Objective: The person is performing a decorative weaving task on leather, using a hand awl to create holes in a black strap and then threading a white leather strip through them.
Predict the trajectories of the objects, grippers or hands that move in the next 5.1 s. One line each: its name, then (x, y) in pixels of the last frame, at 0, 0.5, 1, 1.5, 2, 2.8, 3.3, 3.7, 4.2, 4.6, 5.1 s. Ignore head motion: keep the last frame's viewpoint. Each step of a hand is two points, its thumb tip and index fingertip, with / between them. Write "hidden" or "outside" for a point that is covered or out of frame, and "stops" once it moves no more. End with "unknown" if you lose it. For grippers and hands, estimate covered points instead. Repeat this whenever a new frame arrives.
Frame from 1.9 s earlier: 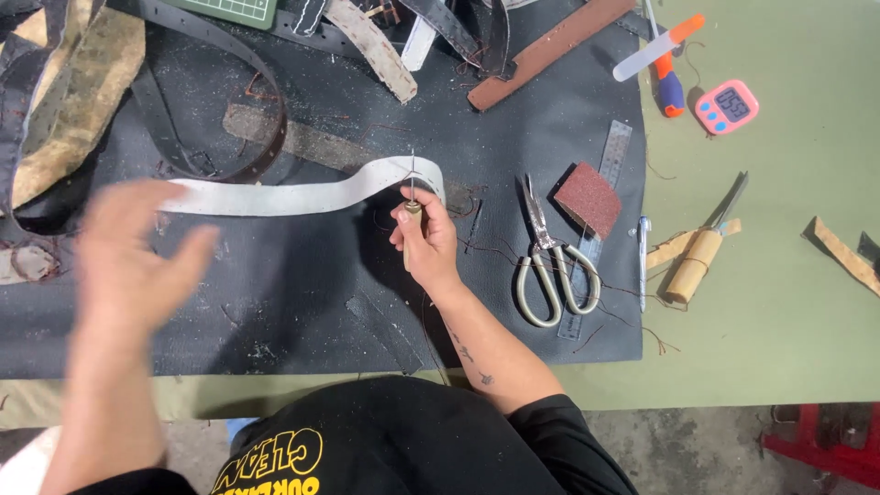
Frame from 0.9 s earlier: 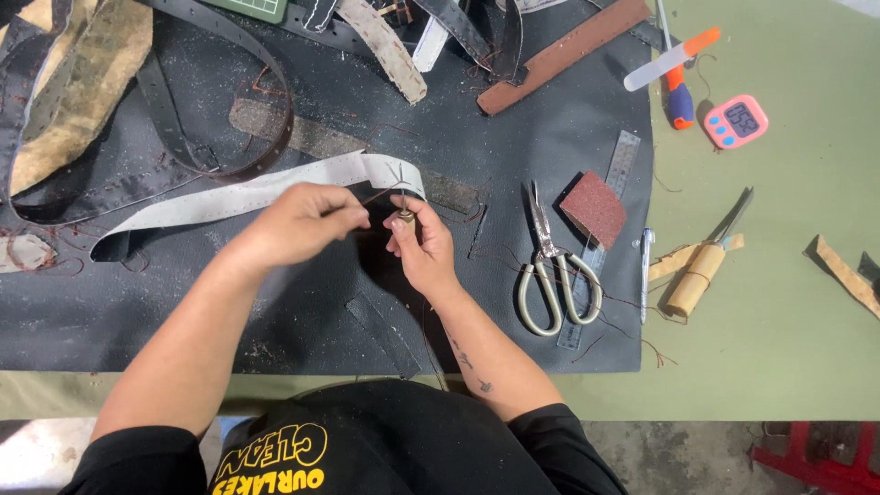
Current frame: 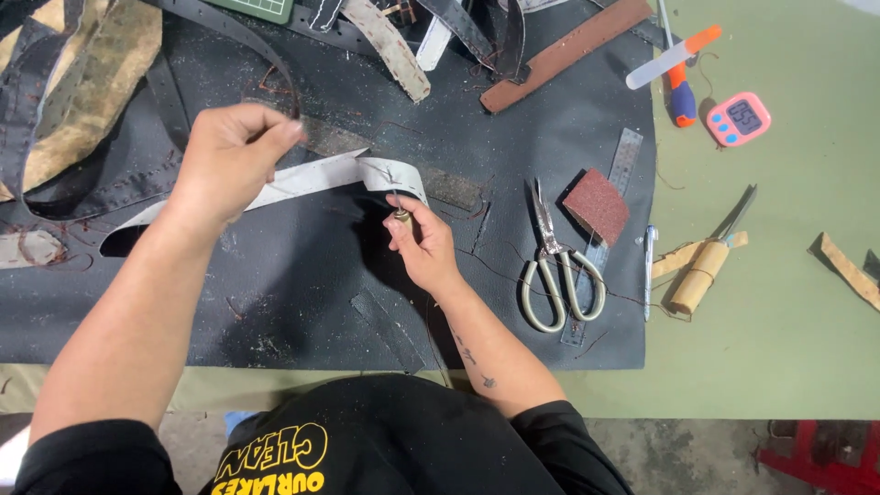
white and black leather strip: (291, 182) (291, 181) (213, 200) (257, 188) stops
long reddish-brown thread: (344, 148) (357, 143) (282, 180) stops
left hand: (293, 127)/(299, 142) (307, 121)/(306, 131) (320, 167)/(321, 141) (380, 184)/(384, 179) (367, 176)/(371, 176) (369, 181)/(375, 181) (388, 204)/(385, 199) (381, 193)/(381, 187) (364, 184)/(369, 186) (359, 181)/(365, 186) (358, 178)/(363, 185)
right hand: (395, 221)/(391, 201) (407, 214)/(403, 192) (402, 215)/(403, 188) (397, 230)/(400, 193) (387, 236)/(390, 192) (381, 233)/(388, 196) (400, 229)/(403, 192) (396, 234)/(397, 194) (391, 236)/(391, 197) stops

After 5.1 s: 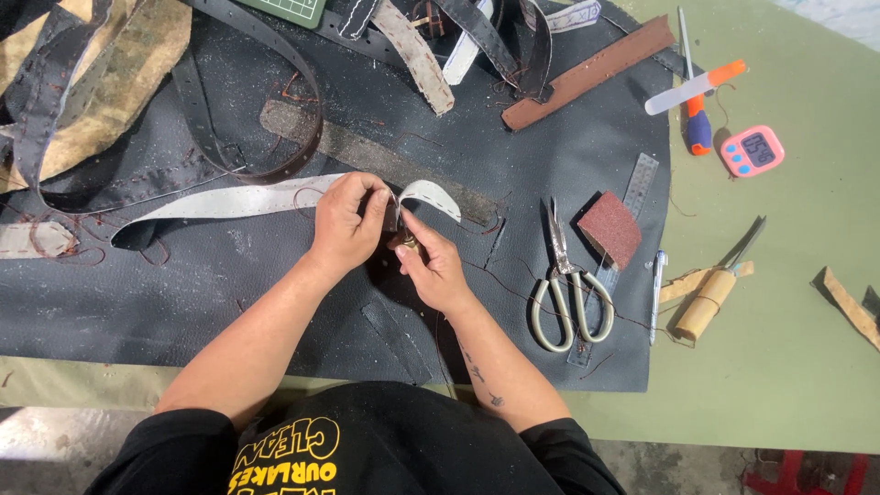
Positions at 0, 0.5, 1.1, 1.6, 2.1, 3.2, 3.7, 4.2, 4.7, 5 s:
white and black leather strip: (278, 197) (275, 197) (308, 190) (292, 192) (297, 193) (281, 192) (281, 193) (279, 195) (278, 197) (272, 200)
wooden-handled stitching awl: (408, 241) (407, 240) (431, 244) (433, 242) (425, 229) (409, 237) (415, 246) (423, 241) (470, 258) (681, 333)
long reddish-brown thread: (305, 190) (385, 193) (285, 249) (261, 230) (229, 206) (229, 206) (390, 186) (401, 186) (438, 189) (511, 210)
left hand: (380, 188)/(384, 195) (381, 182)/(386, 190) (173, 253)/(188, 227) unknown
right hand: (402, 248)/(405, 211) (402, 248)/(402, 212) (428, 222)/(433, 187) (432, 220)/(439, 188) (422, 229)/(428, 198) (401, 243)/(406, 208) (406, 244)/(400, 213) (421, 233)/(418, 204) (479, 243)/(476, 210) (706, 334)/(721, 300)

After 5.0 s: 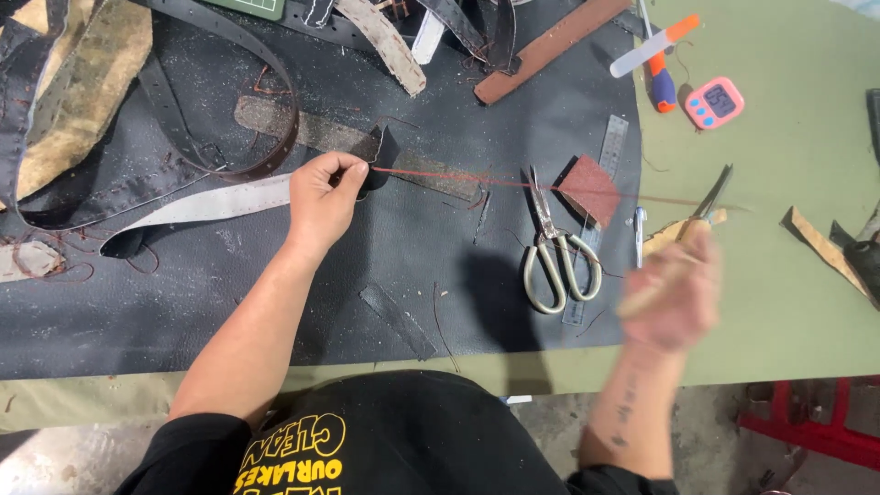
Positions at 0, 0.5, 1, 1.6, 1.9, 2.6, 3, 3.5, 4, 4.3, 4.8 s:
white and black leather strip: (261, 194) (243, 202) (284, 227) (344, 251) (357, 261) (412, 223) (445, 193) (453, 194) (453, 177) stops
wooden-handled stitching awl: (667, 275) (739, 334) (424, 234) (427, 222) (431, 225) (537, 271) (663, 246) (406, 216) (391, 228) stops
long reddish-brown thread: (495, 182) (478, 228) stops
left hand: (359, 166)/(364, 169) (320, 147)/(323, 145) (365, 174)/(372, 166) (366, 181)/(374, 156) (382, 220)/(406, 168) (320, 154)/(335, 159) (356, 200)/(365, 165) (366, 205)/(359, 179) (352, 182)/(357, 177) stops
right hand: (689, 272)/(701, 239) (715, 326)/(733, 307) (384, 248)/(400, 200) (404, 222)/(401, 217) (412, 235)/(404, 227) (516, 285)/(506, 265) (674, 202)/(709, 188) (394, 226)/(400, 192) (390, 235)/(386, 214) stops

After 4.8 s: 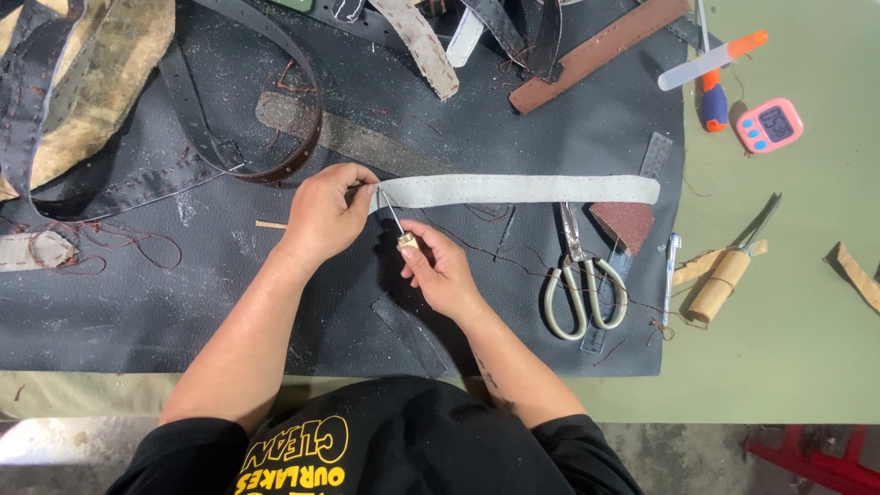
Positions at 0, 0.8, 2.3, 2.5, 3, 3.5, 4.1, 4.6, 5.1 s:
white and black leather strip: (474, 188) (483, 188) (492, 190) (488, 190) (484, 190) (481, 189) (483, 199) (499, 206) (494, 201)
wooden-handled stitching awl: (407, 242) (407, 242) (427, 235) (425, 238) (422, 253) stops
left hand: (368, 185)/(377, 180) (381, 189)/(385, 183) (410, 228)/(408, 217) (405, 214)/(405, 200) (407, 216)/(416, 203) (402, 202)/(404, 190) (415, 227)/(402, 203) (417, 222)/(414, 214) (401, 211)/(403, 214)
right hand: (407, 247)/(402, 224) (406, 247)/(401, 227) (428, 236)/(420, 217) (425, 238)/(417, 216) (421, 243)/(408, 227) (418, 238)/(409, 208) (422, 236)/(412, 211) (419, 234)/(408, 213) (412, 248)/(406, 211)

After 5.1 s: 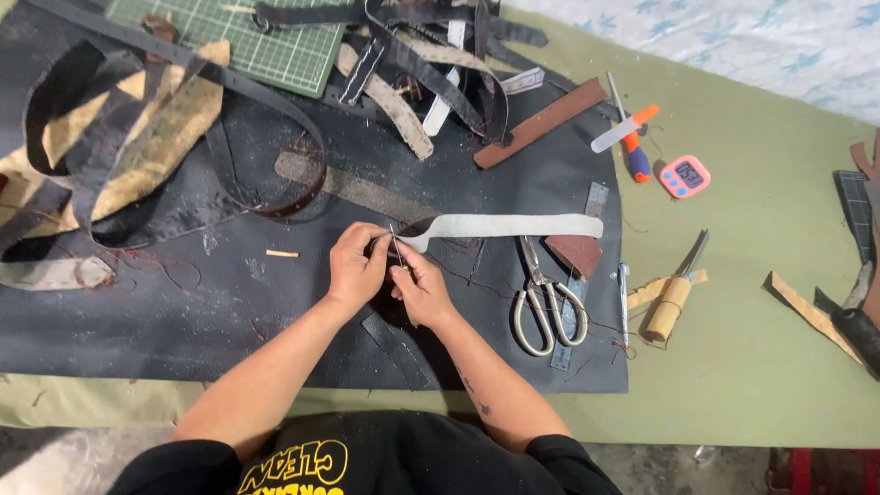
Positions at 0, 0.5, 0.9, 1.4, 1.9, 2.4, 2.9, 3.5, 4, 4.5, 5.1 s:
wooden-handled stitching awl: (403, 271) (406, 275) (411, 280) (412, 284) (414, 286) (415, 288) (424, 288) (423, 292) (421, 294) (419, 293) (411, 286)
left hand: (386, 235)/(387, 238) (387, 237)/(384, 239) (391, 241)/(386, 243) (390, 238)/(386, 240) (386, 238)/(389, 240) (386, 239)/(389, 239) (390, 245)/(392, 247) (391, 244)/(391, 249) (396, 253)/(399, 257) (398, 254)/(402, 256) (391, 237)/(394, 242)
right hand: (395, 265)/(390, 236) (399, 269)/(396, 236) (403, 274)/(397, 239) (403, 276)/(398, 236) (404, 275)/(395, 238) (405, 278)/(393, 240) (413, 279)/(394, 248) (411, 284)/(394, 249) (410, 282)/(397, 254) (409, 279)/(398, 270) (402, 275)/(393, 263)

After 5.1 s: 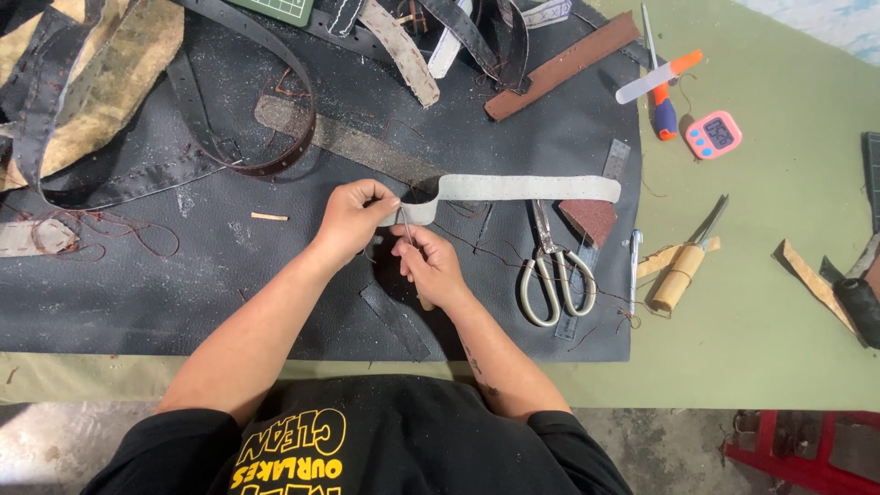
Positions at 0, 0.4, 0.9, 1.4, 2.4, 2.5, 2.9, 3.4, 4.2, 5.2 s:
white and black leather strip: (470, 187) (468, 186) (464, 185) (466, 187) (463, 188) (467, 188) (466, 189) (468, 187) (468, 182) (388, 260)
wooden-handled stitching awl: (414, 256) (416, 245) (420, 284) (446, 270) (479, 257) (521, 260) (685, 349) (759, 437) (545, 210) (454, 292)
long reddish-brown thread: (495, 256) (493, 254) (442, 233) (431, 220) (442, 203) (460, 210) (510, 253) (530, 286) (597, 336) (597, 336)
left hand: (392, 202)/(396, 207) (393, 200)/(396, 205) (385, 196)/(388, 202) (390, 207)/(395, 205) (371, 189)/(376, 190) (371, 188)/(376, 190) (368, 189)/(372, 189) (372, 186)/(376, 187) (375, 195)/(383, 188) (313, 165)/(328, 160)
right hand: (404, 244)/(394, 231) (404, 245)/(407, 223) (404, 275)/(392, 253) (440, 250)/(436, 225) (489, 222)/(512, 187) (540, 224)/(564, 192) (719, 324)/(770, 319) (850, 457)/(848, 471) (527, 210)/(547, 185) (423, 298)/(422, 264)

